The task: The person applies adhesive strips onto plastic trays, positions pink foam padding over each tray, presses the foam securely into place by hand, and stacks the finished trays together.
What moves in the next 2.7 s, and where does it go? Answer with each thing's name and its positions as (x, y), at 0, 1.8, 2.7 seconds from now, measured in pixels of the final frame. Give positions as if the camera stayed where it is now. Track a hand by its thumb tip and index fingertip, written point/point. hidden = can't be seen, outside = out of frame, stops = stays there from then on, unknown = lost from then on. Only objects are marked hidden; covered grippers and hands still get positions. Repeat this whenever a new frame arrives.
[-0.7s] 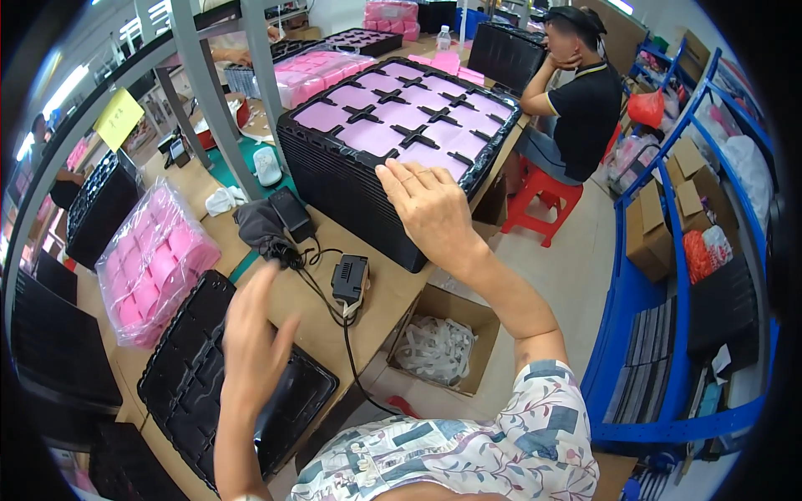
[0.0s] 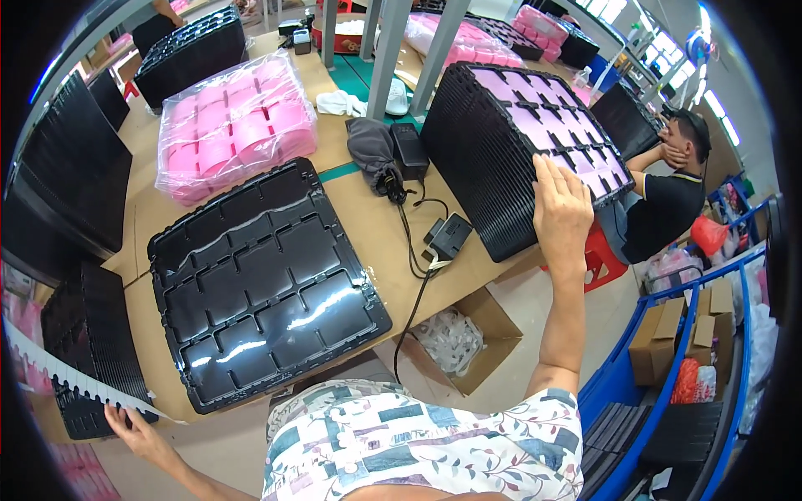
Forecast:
white notched adhesive strip: (78, 380) (189, 296) (190, 296)
left hand: (123, 409)/(105, 404) (172, 334)/(172, 324) (195, 337)/(202, 345)
right hand: (541, 183)/(540, 157) (214, 344)/(206, 329) (217, 350)/(206, 349)

